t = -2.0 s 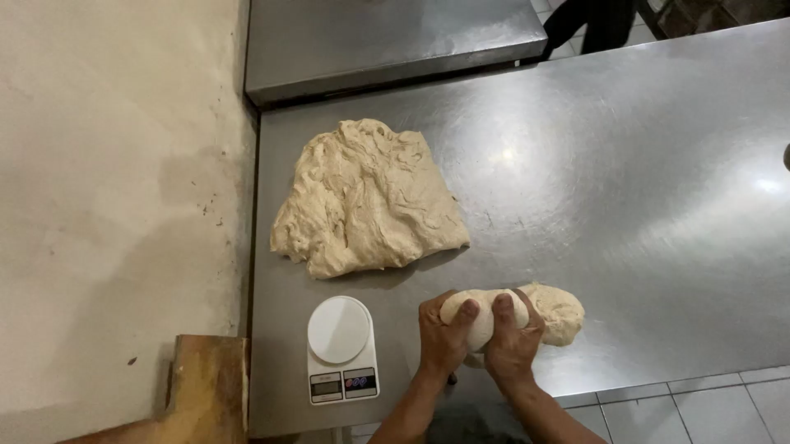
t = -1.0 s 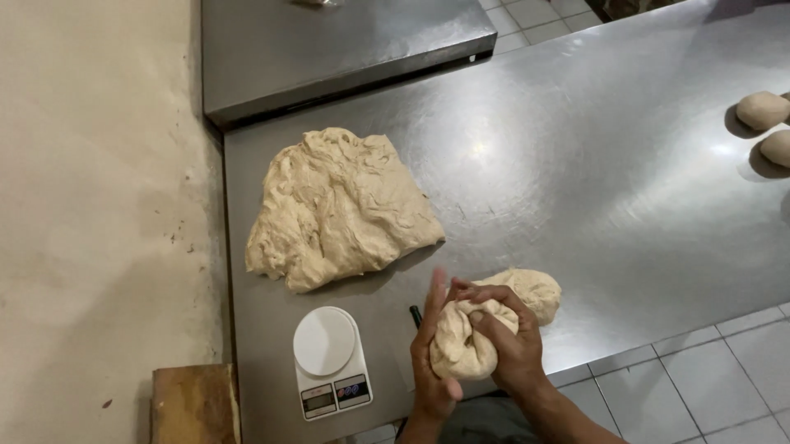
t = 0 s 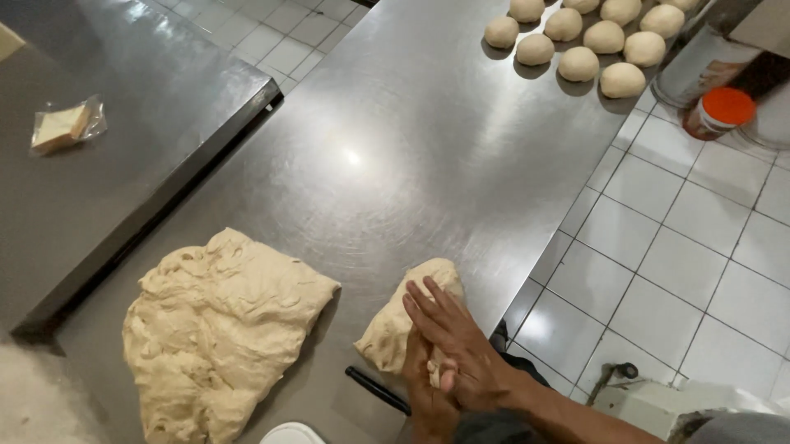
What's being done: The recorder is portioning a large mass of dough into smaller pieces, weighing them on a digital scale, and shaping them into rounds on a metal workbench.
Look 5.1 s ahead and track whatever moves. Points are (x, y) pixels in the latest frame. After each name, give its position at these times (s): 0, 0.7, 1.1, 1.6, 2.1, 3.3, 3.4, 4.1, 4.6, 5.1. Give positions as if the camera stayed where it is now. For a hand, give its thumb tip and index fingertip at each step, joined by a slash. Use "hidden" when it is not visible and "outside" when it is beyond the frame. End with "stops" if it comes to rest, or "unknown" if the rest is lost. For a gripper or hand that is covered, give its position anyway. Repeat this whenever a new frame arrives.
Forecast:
dough scraper with black handle: (374, 393) (374, 393) (374, 393) (374, 393) (374, 393) (428, 295) (428, 312) (391, 322) (377, 327) (401, 334)
dough ball: (436, 366) (586, 168) (623, 126) (598, 122) hidden hidden hidden hidden hidden hidden
dough ball: hidden hidden hidden hidden hidden hidden hidden (403, 341) (343, 390) outside
oblong strip of dough: (405, 314) (405, 314) (405, 314) (405, 314) (405, 314) (402, 328) (404, 328) (425, 293) stops
left hand: (439, 350)/(427, 318) (568, 161)/(566, 152) (618, 103)/(616, 102) (484, 236)/(467, 218) (419, 371)/(410, 365) (426, 370)/(361, 317) (425, 365)/(368, 315) (403, 365)/(375, 342) (340, 420)/(297, 400) outside/(270, 439)
right hand: (439, 366)/(409, 296) (614, 157)/(605, 139) (629, 116)/(616, 113) (576, 122)/(585, 103) (448, 225)/(442, 214) (422, 298)/(426, 270) (418, 316)/(422, 283) (394, 338)/(391, 305) (380, 344)/(369, 313) (393, 340)/(390, 310)

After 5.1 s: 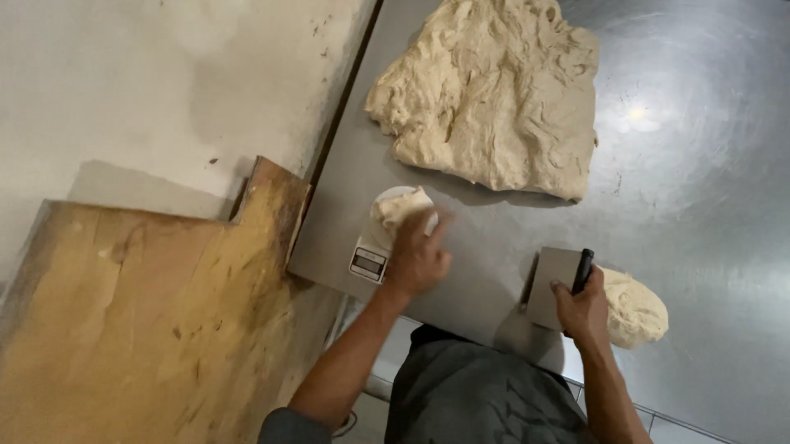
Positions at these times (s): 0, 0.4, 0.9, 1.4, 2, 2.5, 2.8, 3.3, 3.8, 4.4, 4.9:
dough scraper with black handle: (559, 285) (600, 304) (573, 309) (451, 259) (419, 238) (431, 241) (619, 240) (599, 297) (497, 270) (502, 279) (502, 279)
dough ball: (401, 207) (402, 211) (402, 211) (396, 210) (389, 218) (389, 218) (389, 218) (389, 218) (387, 213) (372, 192) (521, 243)
oblong strip of dough: (632, 308) (562, 286) (601, 298) (601, 298) (601, 298) (601, 298) (588, 302) (586, 293) stops
left hand: (443, 251)/(449, 214) (551, 328)/(539, 296) (527, 313)/(527, 293) (403, 250)/(409, 237) (404, 252)/(404, 244) (468, 321)/(469, 311) (550, 315)/(555, 308) (510, 296)/(504, 283) (423, 253)/(398, 227) (367, 186)/(365, 178) (508, 254)/(517, 234)
right hand: (558, 282)/(585, 267) (600, 296)/(607, 283) (568, 311)/(589, 272) (451, 265)/(465, 222) (416, 248)/(436, 213) (429, 245)/(445, 205) (605, 235)/(641, 224) (590, 290)/(615, 279) (497, 267)/(517, 240) (491, 270)/(496, 246) (536, 235)/(538, 223)

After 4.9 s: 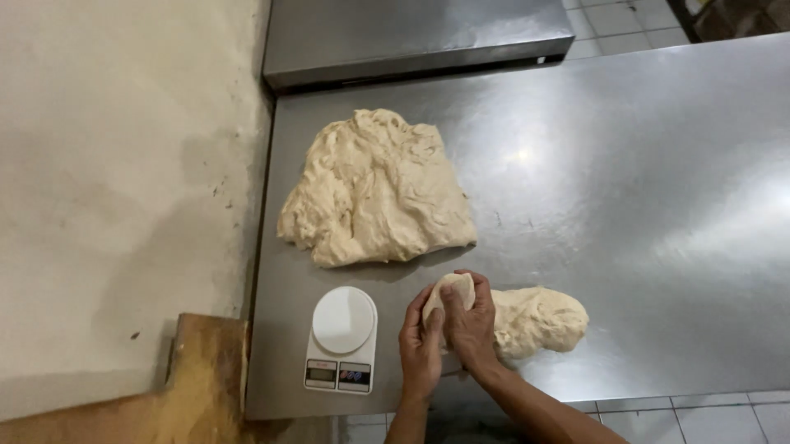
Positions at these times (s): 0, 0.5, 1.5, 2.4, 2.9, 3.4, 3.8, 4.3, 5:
dough ball: (451, 297) (485, 307) (600, 371) (584, 375) (653, 385) outside outside outside hidden
left hand: (438, 313)/(440, 292) (461, 296)/(476, 295) (501, 333)/(527, 300) (560, 362)/(557, 337) (610, 364)/(595, 328) (726, 325)/(740, 297) outside (567, 313)/(558, 299) (531, 384)/(516, 370)
right hand: (452, 287)/(454, 275) (483, 323)/(488, 318) (666, 427)/(625, 391) (597, 350)/(574, 331) (679, 412)/(606, 315) outside outside outside (475, 345)/(482, 330)

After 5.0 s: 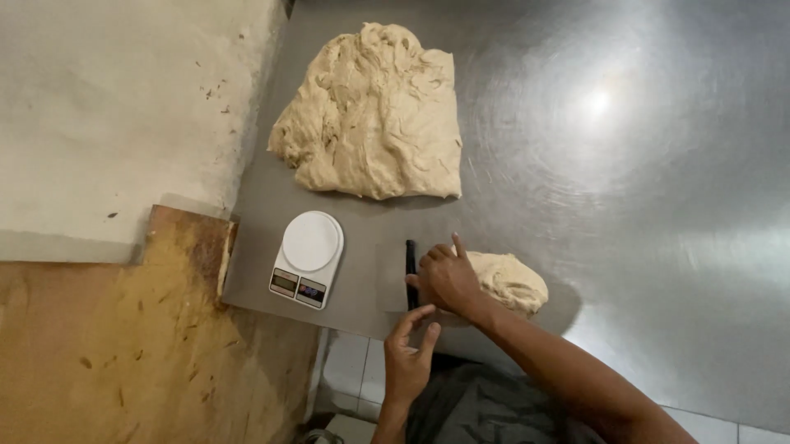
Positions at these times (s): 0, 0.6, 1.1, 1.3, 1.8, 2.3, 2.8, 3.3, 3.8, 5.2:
dough scraper with black handle: (402, 275) (476, 239) (474, 266) (464, 258) (446, 245) (433, 263) (439, 276) (446, 296) (365, 285) (275, 232)
dough ball: hidden hidden hidden hidden (455, 286) (324, 241) (306, 237) (306, 237) (301, 230) (295, 235)
oblong strip of dough: (504, 281) (504, 281) (478, 272) (489, 258) (357, 278) stops
left hand: (435, 322)/(432, 308) (435, 325)/(436, 283) (459, 326)/(472, 247) (458, 309)/(461, 253) (445, 300)/(449, 270) (318, 251)/(306, 209) (436, 325)/(429, 297) (450, 312)/(445, 302) (324, 252)/(310, 242) (291, 236)/(292, 232)
right hand: (409, 279)/(424, 268) (498, 237)/(510, 238) (489, 284)/(518, 265) (481, 285)/(503, 267) (462, 279)/(477, 268) (464, 277)/(482, 265) (468, 274)/(480, 266) (474, 299)/(497, 270) (407, 288)/(419, 257) (316, 238)/(329, 214)

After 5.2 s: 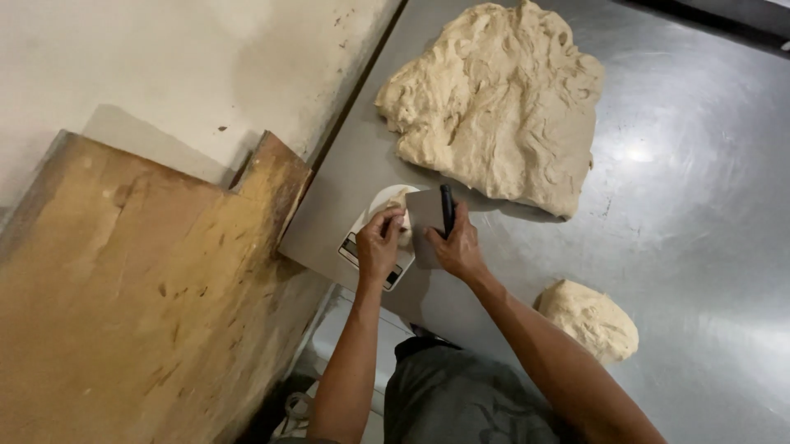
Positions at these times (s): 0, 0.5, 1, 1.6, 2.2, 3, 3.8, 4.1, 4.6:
dough scraper with black handle: (431, 222) (483, 216) (590, 270) (455, 254) (409, 242) (404, 231) (573, 297) (569, 296) (563, 325)
oblong strip of dough: (590, 321) (590, 321) (569, 343) (576, 328) (576, 328) (576, 328) (570, 360) (567, 362) (566, 353)
left hand: (400, 217)/(398, 212) (501, 299)/(507, 282) (547, 351)/(544, 324) (406, 251)/(389, 243) (392, 244)/(385, 235) (446, 299)/(453, 291) (564, 351)/(546, 328) (564, 354)/(554, 334) (506, 317)/(503, 292)
right hand: (427, 228)/(447, 206) (478, 215)/(488, 197) (580, 268)/(603, 256) (449, 257)/(465, 232) (414, 250)/(422, 218) (402, 243)/(417, 220) (565, 297)/(585, 287) (562, 292)/(579, 280) (558, 321)/(578, 312)

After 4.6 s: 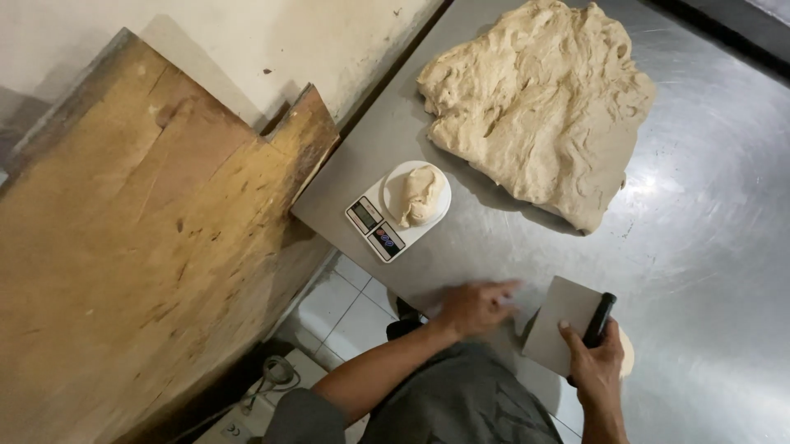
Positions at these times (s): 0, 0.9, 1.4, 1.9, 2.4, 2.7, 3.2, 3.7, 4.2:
dough scraper with black handle: (569, 327) (429, 235) (588, 256) (616, 335) (513, 303) (489, 286) (521, 291) (566, 297) hidden
dough ball: (421, 195) (421, 195) (421, 195) (421, 195) (423, 197) (423, 193) (492, 260) (583, 321) outside
oblong strip of dough: (623, 353) (623, 353) (623, 353) (567, 312) (578, 341) stops
left hand: (514, 310)/(515, 285) (405, 236)/(405, 223) (534, 326)/(544, 314) (557, 339)/(562, 328) (430, 243)/(434, 176) (432, 219)/(434, 178) (507, 305)/(518, 239) (610, 332)/(606, 297) outside
right hand: (565, 322)/(585, 318) (426, 238)/(442, 213) (579, 251)/(600, 250) (611, 328)/(636, 327) (511, 301)/(538, 290) (489, 294)/(522, 277) (523, 261)/(520, 239) (612, 341)/(620, 336) outside

